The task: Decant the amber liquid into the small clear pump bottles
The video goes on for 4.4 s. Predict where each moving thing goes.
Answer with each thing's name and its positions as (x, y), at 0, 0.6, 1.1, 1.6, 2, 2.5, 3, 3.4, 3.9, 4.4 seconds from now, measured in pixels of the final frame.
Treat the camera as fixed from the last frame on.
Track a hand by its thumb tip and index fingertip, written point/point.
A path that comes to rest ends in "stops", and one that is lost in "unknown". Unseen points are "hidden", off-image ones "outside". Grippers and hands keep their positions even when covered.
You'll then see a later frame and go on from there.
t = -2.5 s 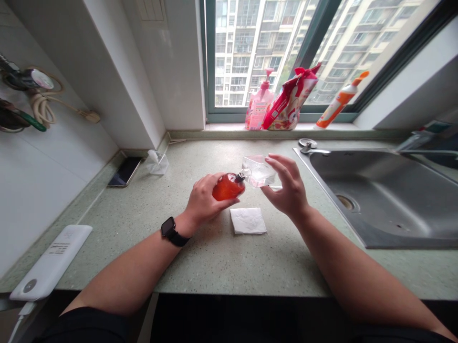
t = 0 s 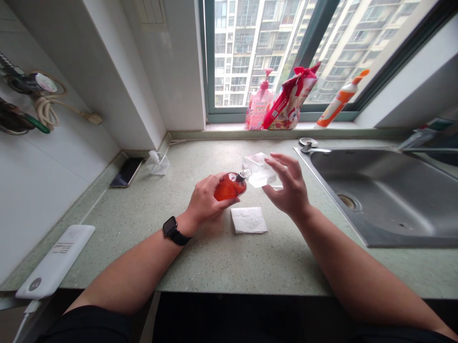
right hand: (267, 180)/(266, 159) (267, 180)/(265, 160) (266, 180)/(265, 159) (266, 180)/(266, 159) (266, 180)/(266, 159) (266, 180)/(265, 158) (267, 180)/(266, 158) (268, 179)/(266, 158) (264, 180)/(266, 158) (254, 187)/(265, 157)

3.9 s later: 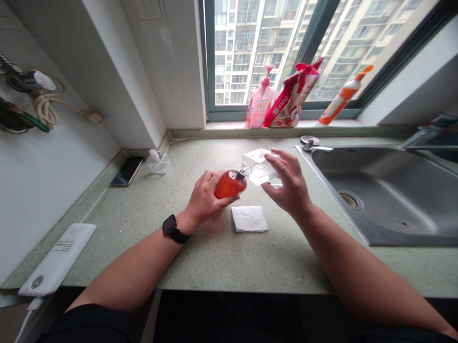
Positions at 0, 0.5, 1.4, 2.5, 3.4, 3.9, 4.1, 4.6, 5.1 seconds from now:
right hand: (265, 179)/(267, 156) (255, 185)/(266, 155) (255, 184)/(267, 156) (254, 185)/(278, 151) stops

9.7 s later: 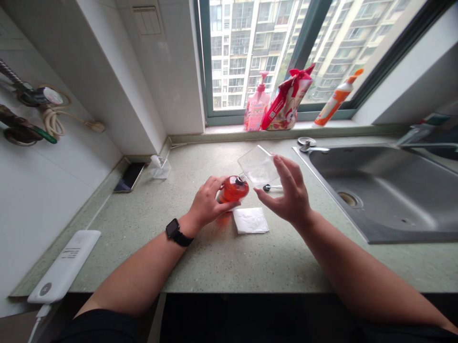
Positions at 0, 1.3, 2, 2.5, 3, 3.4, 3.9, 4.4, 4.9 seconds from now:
clear square bottle: (258, 166) (257, 166) (257, 166) (257, 166) (255, 166) (251, 166) (240, 167) (234, 168) (234, 168)
left hand: (240, 204)/(232, 179) (240, 204)/(233, 179) (240, 204)/(233, 180) (240, 204)/(233, 179) (240, 204)/(232, 179) (238, 205)/(230, 182) (234, 204)/(226, 186) stops
right hand: (256, 187)/(277, 159) (257, 187)/(276, 159) (257, 188)/(276, 160) (258, 188)/(276, 160) (258, 188)/(274, 161) (254, 188)/(269, 163) (247, 188)/(255, 164) (242, 186)/(244, 163) (241, 186)/(242, 163)

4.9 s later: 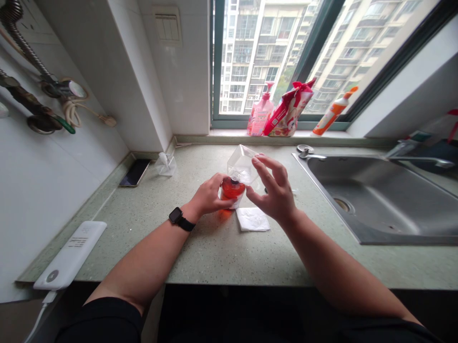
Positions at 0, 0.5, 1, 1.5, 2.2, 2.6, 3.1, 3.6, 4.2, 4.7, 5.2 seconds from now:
amber bottle: (232, 191) (232, 191) (232, 191) (232, 191) (233, 191) (234, 191) (215, 175) (200, 169) (206, 167) stops
clear square bottle: (245, 167) (244, 166) (244, 166) (245, 166) (254, 168) (256, 169) (257, 168) (253, 170) (244, 178) (238, 182) (238, 183)
left hand: (236, 201)/(230, 185) (236, 201)/(230, 185) (236, 201)/(231, 185) (236, 201)/(232, 183) (236, 202)/(233, 183) (236, 203)/(233, 183) (220, 181)/(210, 166) (207, 171)/(195, 163) (231, 191)/(223, 166) (237, 196)/(230, 175) (237, 196)/(231, 175)
right hand: (249, 184)/(255, 161) (249, 184)/(253, 161) (248, 184)/(252, 161) (249, 184)/(259, 158) (252, 188)/(266, 161) (257, 184)/(270, 161) (264, 174)/(267, 168) (261, 176)/(263, 170) (252, 183)/(251, 176) (253, 184)/(247, 177) (286, 193)/(284, 185)

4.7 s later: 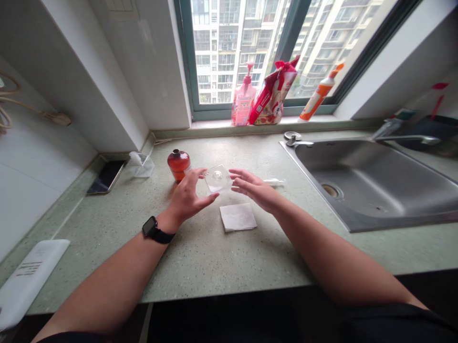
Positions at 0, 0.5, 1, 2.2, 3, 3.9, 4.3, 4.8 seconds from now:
clear square bottle: (218, 179) (218, 180) (215, 180) (212, 191) (213, 190) (216, 194) stops
white pump head with tube: (274, 182) (274, 181) (263, 171) (232, 185) (231, 190) stops
left hand: (218, 195)/(208, 171) (218, 195)/(210, 171) (217, 195)/(207, 170) (223, 201)/(219, 175) (223, 202)/(219, 177) (225, 206)/(223, 181) stops
right hand: (233, 180)/(229, 172) (273, 185)/(270, 177) (262, 179)/(261, 175) (235, 189)/(234, 182) (236, 190)/(234, 188) (234, 197)/(235, 191) (234, 196)/(236, 190) (233, 193)/(235, 192)

